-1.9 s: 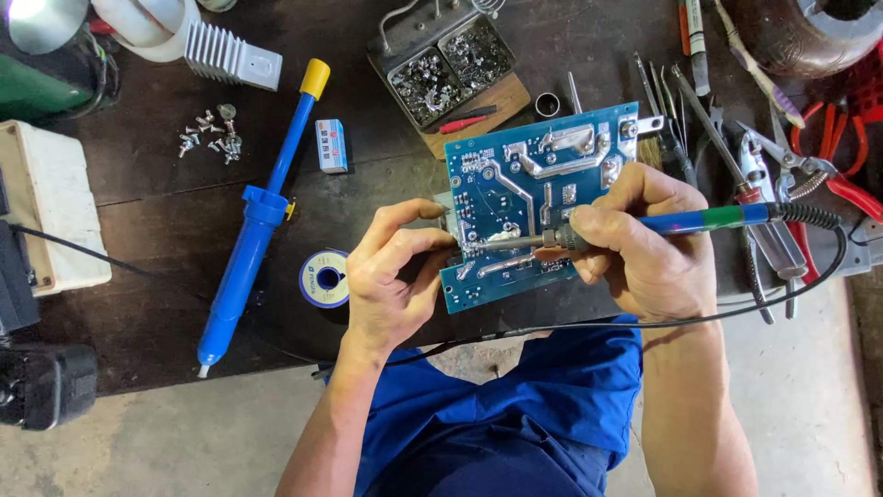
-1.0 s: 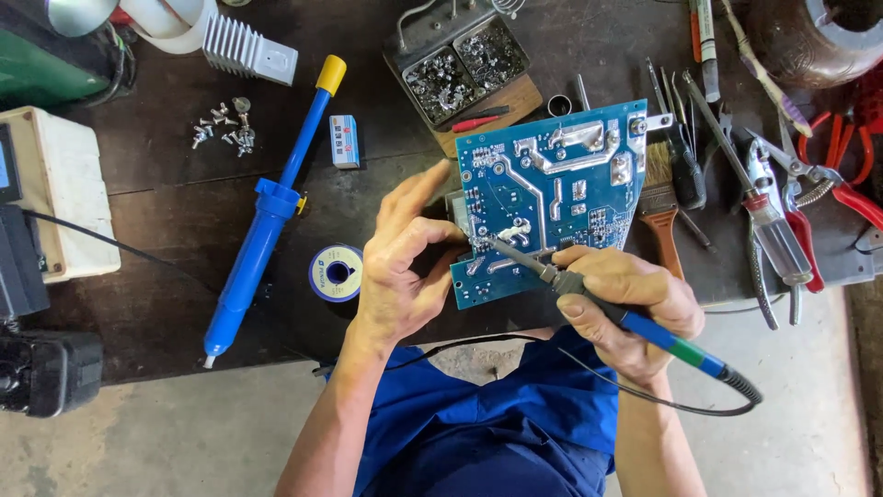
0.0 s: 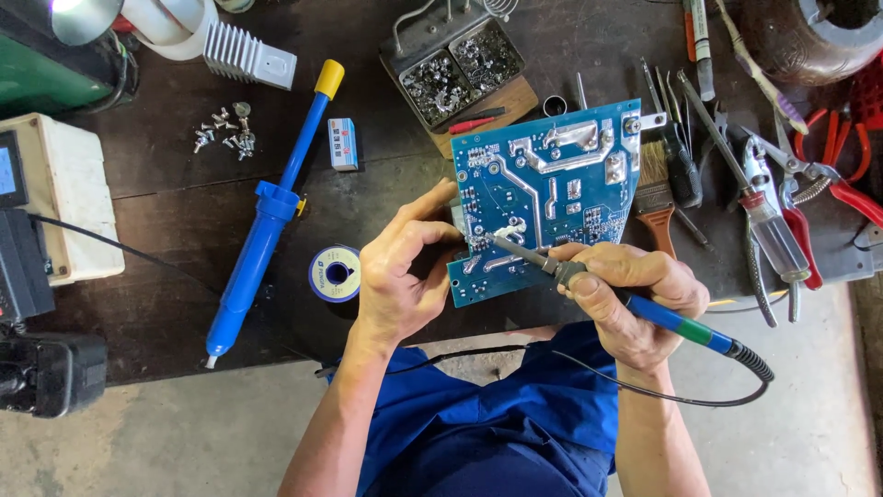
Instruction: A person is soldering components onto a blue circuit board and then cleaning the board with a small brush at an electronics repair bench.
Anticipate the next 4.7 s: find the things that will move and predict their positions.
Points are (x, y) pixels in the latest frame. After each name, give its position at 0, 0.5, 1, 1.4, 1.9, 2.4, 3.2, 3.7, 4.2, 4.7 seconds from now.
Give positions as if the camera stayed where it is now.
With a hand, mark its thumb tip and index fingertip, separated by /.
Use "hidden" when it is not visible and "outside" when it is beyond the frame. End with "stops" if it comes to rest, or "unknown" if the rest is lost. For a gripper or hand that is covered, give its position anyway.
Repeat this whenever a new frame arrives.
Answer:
right hand: (566, 273)/(579, 263) (575, 265)/(587, 265) (579, 266)/(589, 266) (580, 266)/(588, 263) (570, 269)/(583, 260) (582, 266)/(592, 261) (585, 258)/(606, 278) (568, 280)/(592, 274) (572, 273)/(599, 275) (572, 274)/(600, 276)

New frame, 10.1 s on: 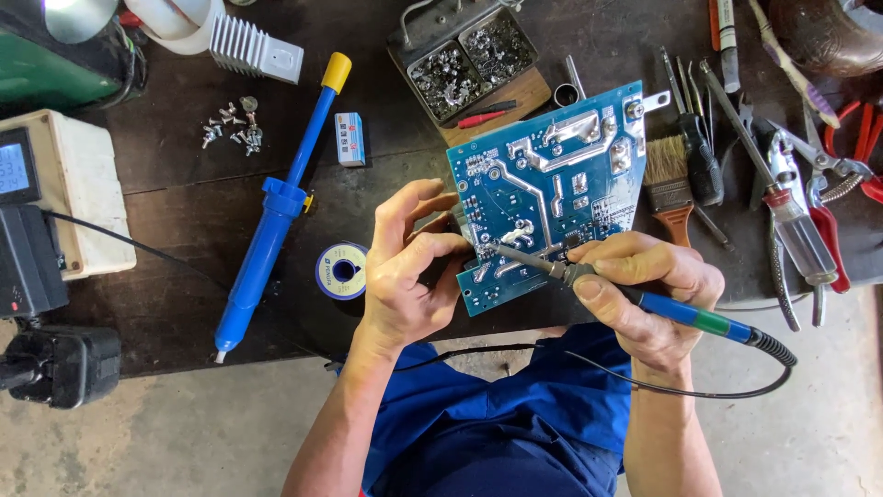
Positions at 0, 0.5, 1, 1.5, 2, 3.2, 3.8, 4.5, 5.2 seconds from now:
blue circuit board: (548, 193) (548, 193) (547, 191) (547, 193) (548, 192) (549, 196) (539, 186) (535, 181) (535, 179)
soldering iron with blue handle: (636, 298) (635, 304) (639, 301) (639, 302) (640, 302) (653, 290) (720, 244) (645, 185) (646, 179)
left hand: (479, 252)/(469, 245) (476, 243)/(464, 242) (472, 246)/(464, 242) (473, 249)/(463, 242) (478, 248)/(469, 242) (480, 251)/(477, 246) (478, 251)/(465, 232) (466, 245)/(464, 229) (478, 249)/(466, 225)
right hand: (578, 284)/(600, 274) (573, 288)/(602, 285) (577, 287)/(601, 277) (575, 289)/(601, 279) (575, 286)/(602, 279) (600, 263)/(613, 255) (661, 213)/(681, 235) (564, 175)/(588, 190) (564, 174)/(584, 185)

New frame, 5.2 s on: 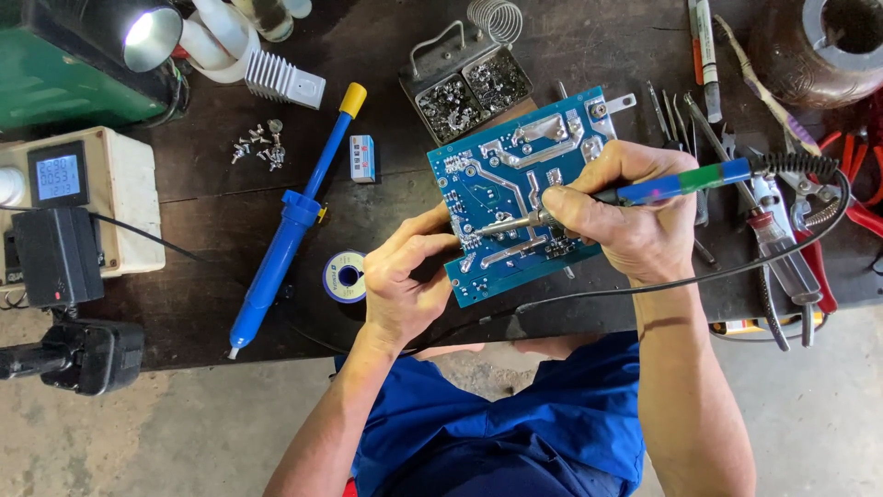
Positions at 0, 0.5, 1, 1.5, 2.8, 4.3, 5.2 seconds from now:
soldering iron with blue handle: (621, 195) (618, 194) (618, 192) (619, 190) (611, 189) (613, 178) (610, 173)

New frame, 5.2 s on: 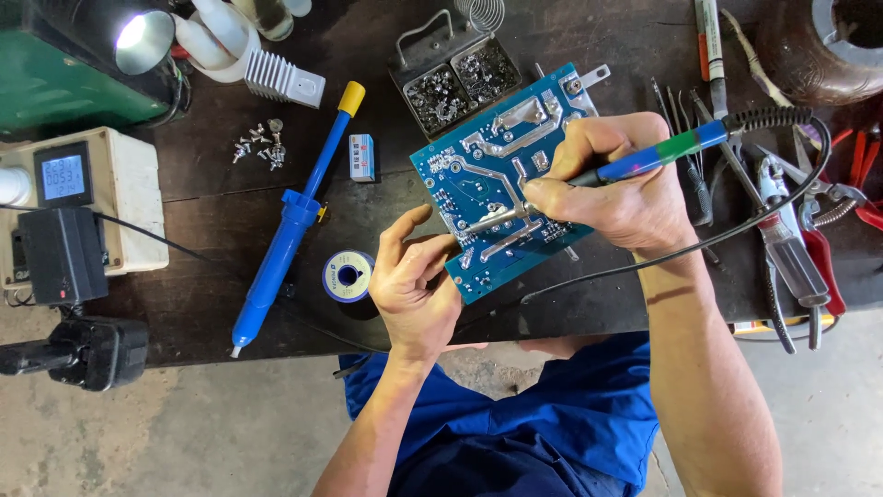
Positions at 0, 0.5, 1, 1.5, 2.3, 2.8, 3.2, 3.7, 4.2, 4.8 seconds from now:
blue circuit board: (512, 182) (513, 185) (508, 187) (492, 205) (479, 236) (474, 234) (479, 238) (479, 258) (494, 270) (492, 275)
soldering iron with blue handle: (603, 173) (612, 185) (656, 227) (714, 346) (577, 298) (592, 285) (600, 291) (580, 333) (593, 350) (583, 348)
left hand: (474, 254)/(458, 236) (472, 250)/(454, 229) (414, 253)/(440, 234) (429, 280)/(432, 274) (414, 288)/(402, 265) (418, 277)/(391, 242) (415, 279)/(424, 256) (423, 282)/(423, 271) (422, 307)/(419, 298) (363, 339)/(422, 303)
right hand: (533, 184)/(576, 194) (540, 189)/(561, 193) (694, 219)/(624, 178) (800, 421)/(762, 257) (507, 306)/(558, 273) (534, 253)/(584, 256) (535, 260)/(594, 255) (535, 317)/(576, 310) (523, 344)/(588, 331) (522, 358)/(574, 343)

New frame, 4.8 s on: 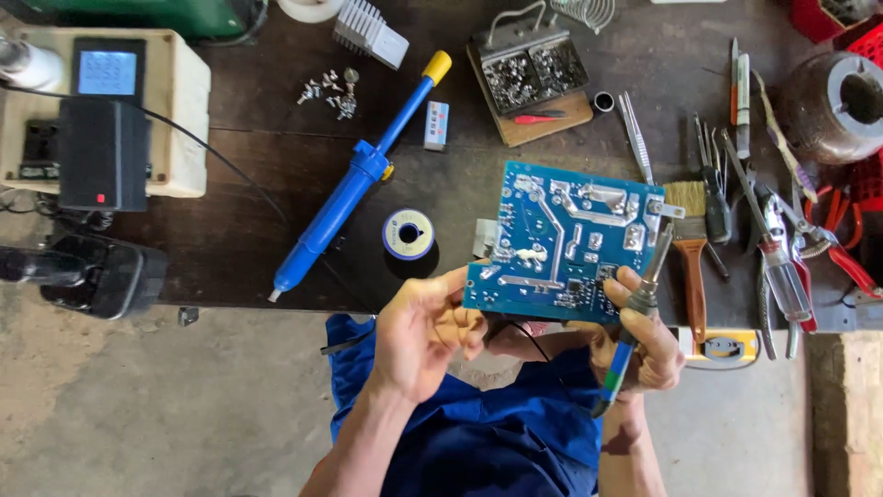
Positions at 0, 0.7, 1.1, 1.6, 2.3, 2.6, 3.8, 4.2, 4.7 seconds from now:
soldering iron with blue handle: (635, 322) (643, 325) (643, 331) (656, 333) (653, 332) (649, 332) (590, 282) stops
left hand: (448, 283)/(497, 261) (486, 264)/(505, 275) (491, 275)/(530, 276) (487, 279)/(509, 273) (483, 264)/(516, 267) (484, 266)/(514, 265) (491, 275)/(504, 287) stops
right hand: (573, 327)/(624, 318) (573, 340)/(630, 316) (703, 360)/(632, 320) (627, 315)/(641, 324) (616, 315)/(633, 320) (615, 312)/(630, 318) (547, 319)/(575, 278) (538, 324)/(574, 278) (536, 320)/(566, 277)

